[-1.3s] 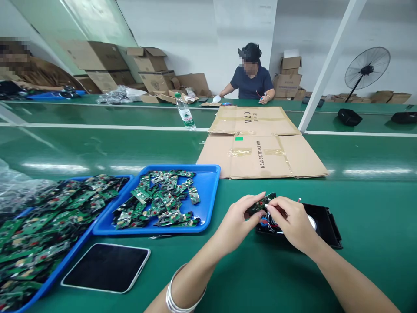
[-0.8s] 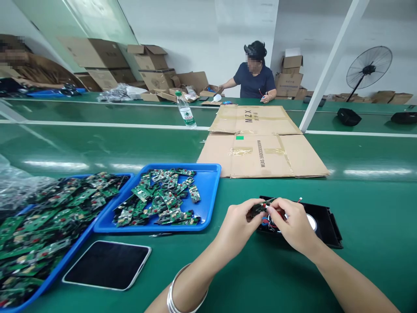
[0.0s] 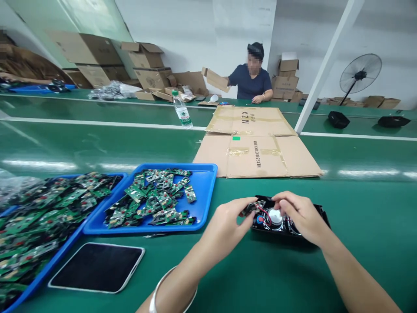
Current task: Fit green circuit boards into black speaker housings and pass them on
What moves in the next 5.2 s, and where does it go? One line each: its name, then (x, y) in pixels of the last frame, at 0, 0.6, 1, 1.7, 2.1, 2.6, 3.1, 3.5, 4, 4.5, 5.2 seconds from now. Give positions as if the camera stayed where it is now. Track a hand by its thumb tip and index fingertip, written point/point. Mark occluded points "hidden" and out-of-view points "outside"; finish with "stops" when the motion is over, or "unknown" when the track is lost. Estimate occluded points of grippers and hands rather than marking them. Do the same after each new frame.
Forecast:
green circuit board: (249, 209) (286, 217) (283, 210) (283, 213) (283, 216) (284, 217) (276, 207) (278, 207) (283, 214) (284, 214) (287, 216)
left hand: (254, 214)/(260, 202) (291, 219)/(289, 217) (286, 210)/(285, 207) (285, 216)/(291, 216) (284, 219)/(292, 217) (283, 219)/(291, 217) (279, 211)/(283, 204) (278, 210)/(280, 205) (284, 216)/(285, 210) (284, 217)/(287, 210) (285, 219)/(293, 213)
right hand: (281, 201)/(276, 207) (306, 223)/(294, 223) (294, 216)/(290, 218) (288, 222)/(286, 228) (288, 221)/(287, 223) (287, 222)/(283, 219) (292, 216)/(290, 206) (292, 222)/(285, 220) (292, 220)/(289, 223) (291, 221)/(288, 226) (289, 221)/(287, 212)

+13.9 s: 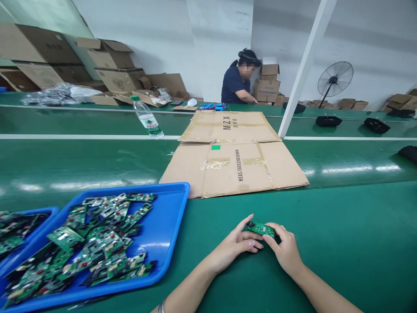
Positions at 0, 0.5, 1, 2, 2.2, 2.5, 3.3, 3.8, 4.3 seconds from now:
green circuit board: (261, 229) (261, 229) (264, 226) (259, 235) (265, 226) (259, 235) (258, 237) (259, 235) (261, 231)
left hand: (256, 243)/(253, 215) (256, 243)/(253, 216) (256, 243)/(253, 216) (251, 255)/(254, 217) (244, 246)/(253, 214) (223, 223)/(251, 212) (231, 222)/(255, 216) stops
right hand: (266, 234)/(264, 226) (266, 234)/(265, 226) (266, 232)/(265, 227) (264, 241)/(261, 232) (268, 232)/(267, 225) (263, 243)/(261, 231) (262, 245)/(259, 232) (263, 243)/(261, 230) (265, 239)/(264, 227)

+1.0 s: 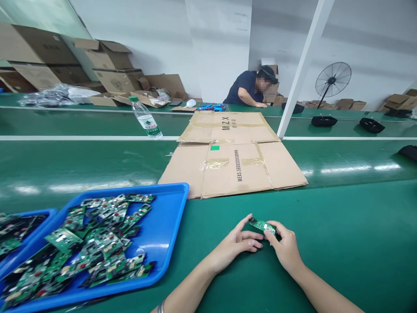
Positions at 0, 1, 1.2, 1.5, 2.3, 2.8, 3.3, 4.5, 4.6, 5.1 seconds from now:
green circuit board: (263, 226) (258, 235) (264, 225) (258, 235) (257, 237) (258, 235) stops
left hand: (255, 242)/(252, 216) (250, 254)/(253, 216) (243, 246)/(253, 214) (222, 223)/(250, 212) (230, 221)/(254, 215) stops
right hand: (265, 232)/(264, 226) (263, 241)/(260, 232) (267, 231)/(266, 225) (262, 242)/(260, 230) (261, 244)/(258, 231) (262, 242)/(260, 230) stops

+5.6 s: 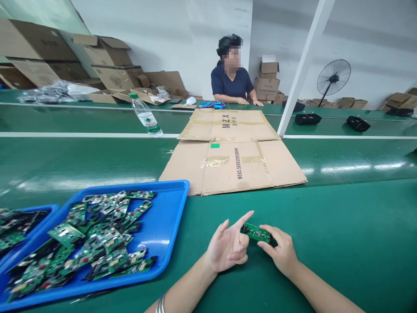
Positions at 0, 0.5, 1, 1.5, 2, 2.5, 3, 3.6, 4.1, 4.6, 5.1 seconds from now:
green circuit board: (257, 233) (264, 223) (263, 223) (262, 226) (257, 232) (269, 218) (265, 222) (263, 226) (260, 231) (261, 231) (262, 228)
left hand: (231, 217)/(253, 211) (231, 217)/(253, 211) (231, 217)/(252, 212) (232, 217)/(252, 212) (232, 218)/(253, 212) (249, 235)/(248, 209) (260, 258)/(247, 210) (252, 250)/(249, 208) (241, 241)/(256, 214) (239, 233)/(257, 217) (239, 226)/(256, 215)
right hand: (261, 240)/(259, 227) (266, 230)/(267, 221) (265, 232)/(265, 222) (264, 233)/(264, 223) (261, 240)/(261, 228) (271, 224)/(272, 216) (266, 229)/(266, 221) (265, 230)/(264, 227) (263, 234)/(261, 234) (264, 234)/(260, 234) (265, 232)/(263, 231)

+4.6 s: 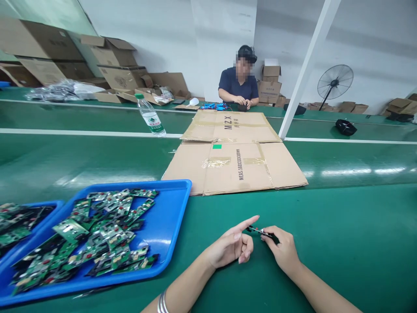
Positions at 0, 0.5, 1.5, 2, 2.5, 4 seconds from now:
left hand: (241, 233)/(258, 217) (241, 226)/(257, 216) (242, 225)/(257, 216) (242, 225)/(256, 214) (242, 226)/(256, 214) (254, 228)/(257, 231)

